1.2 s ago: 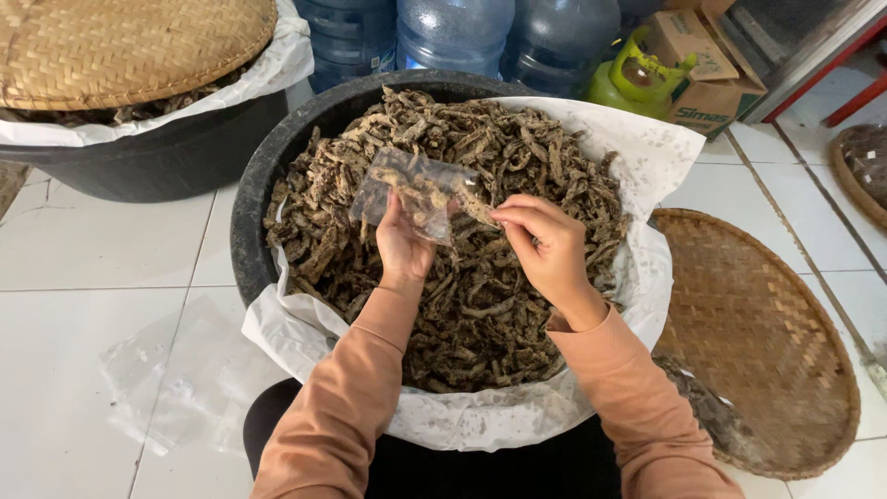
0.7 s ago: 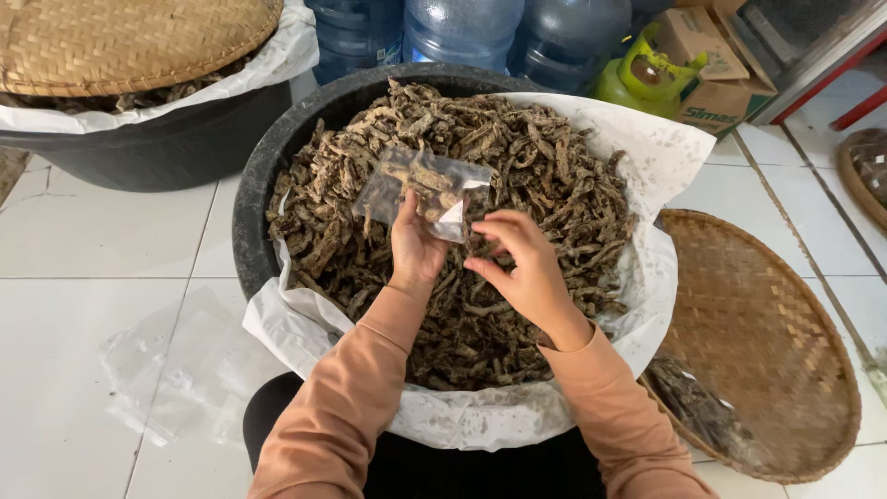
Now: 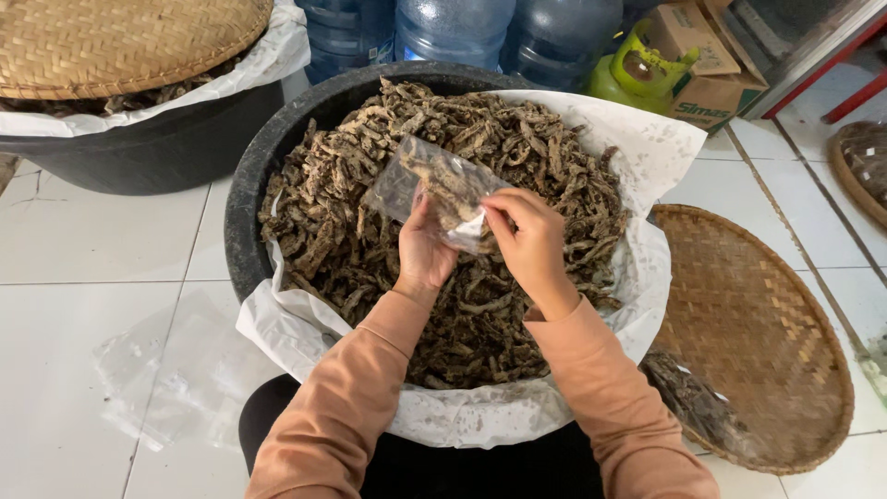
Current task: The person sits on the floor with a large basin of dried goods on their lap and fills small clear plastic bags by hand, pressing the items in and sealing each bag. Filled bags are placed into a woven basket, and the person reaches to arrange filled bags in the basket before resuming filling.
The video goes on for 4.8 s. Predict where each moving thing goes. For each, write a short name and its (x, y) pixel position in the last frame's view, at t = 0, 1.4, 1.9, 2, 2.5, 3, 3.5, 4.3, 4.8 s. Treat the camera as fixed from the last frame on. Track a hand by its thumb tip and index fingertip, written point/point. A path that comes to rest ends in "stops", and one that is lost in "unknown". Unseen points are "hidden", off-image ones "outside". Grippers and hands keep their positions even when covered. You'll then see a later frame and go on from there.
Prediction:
clear plastic bag of dried goods: (441, 194) (421, 199) (423, 211) (436, 213) (431, 206) (425, 212) (435, 203) (415, 196) (446, 200)
left hand: (419, 198)/(435, 178) (402, 201)/(424, 190) (354, 184)/(372, 174) (377, 189)/(390, 182) (352, 197)/(373, 171) (362, 202)/(387, 179) (391, 190)/(414, 181) (376, 193)/(403, 183) (423, 197)/(445, 194)
right hand: (487, 212)/(484, 199) (454, 257)/(446, 211) (460, 245)/(452, 212) (466, 230)/(461, 209) (458, 241)/(466, 231) (462, 234)/(464, 232) (471, 227)/(466, 222) (469, 242)/(462, 221) (480, 221)/(477, 214)

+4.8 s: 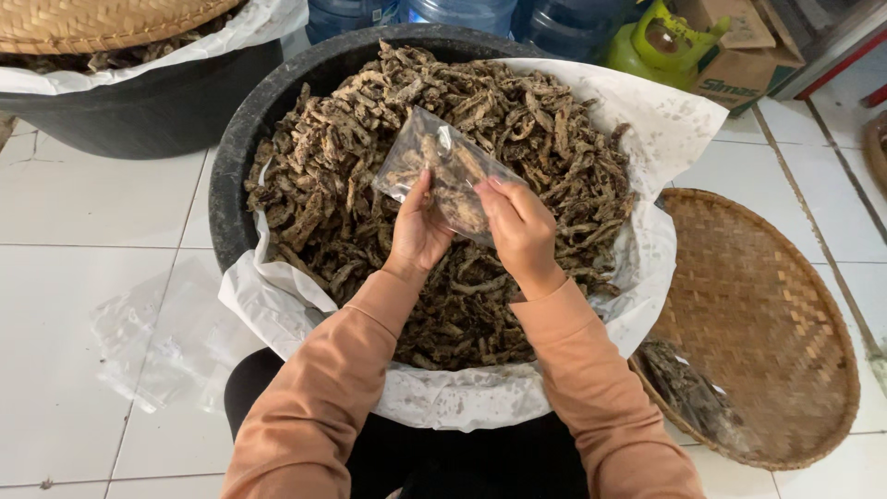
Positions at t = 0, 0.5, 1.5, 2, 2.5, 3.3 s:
clear plastic bag of dried goods: (443, 173) (410, 173) (400, 168) (414, 167) (435, 173) (443, 179)
long brown dried strip: hidden hidden (476, 173) (493, 163) hidden hidden
left hand: (420, 170)/(444, 167) (375, 165)/(397, 157) (358, 166)/(385, 153) (373, 171)/(401, 158) (412, 173)/(445, 166) (418, 173)/(446, 173)
right hand: (477, 197)/(474, 189) (495, 213)/(472, 198) (488, 194)/(497, 188) (512, 180)/(506, 177) (489, 196)/(473, 176) (503, 198)/(486, 167)

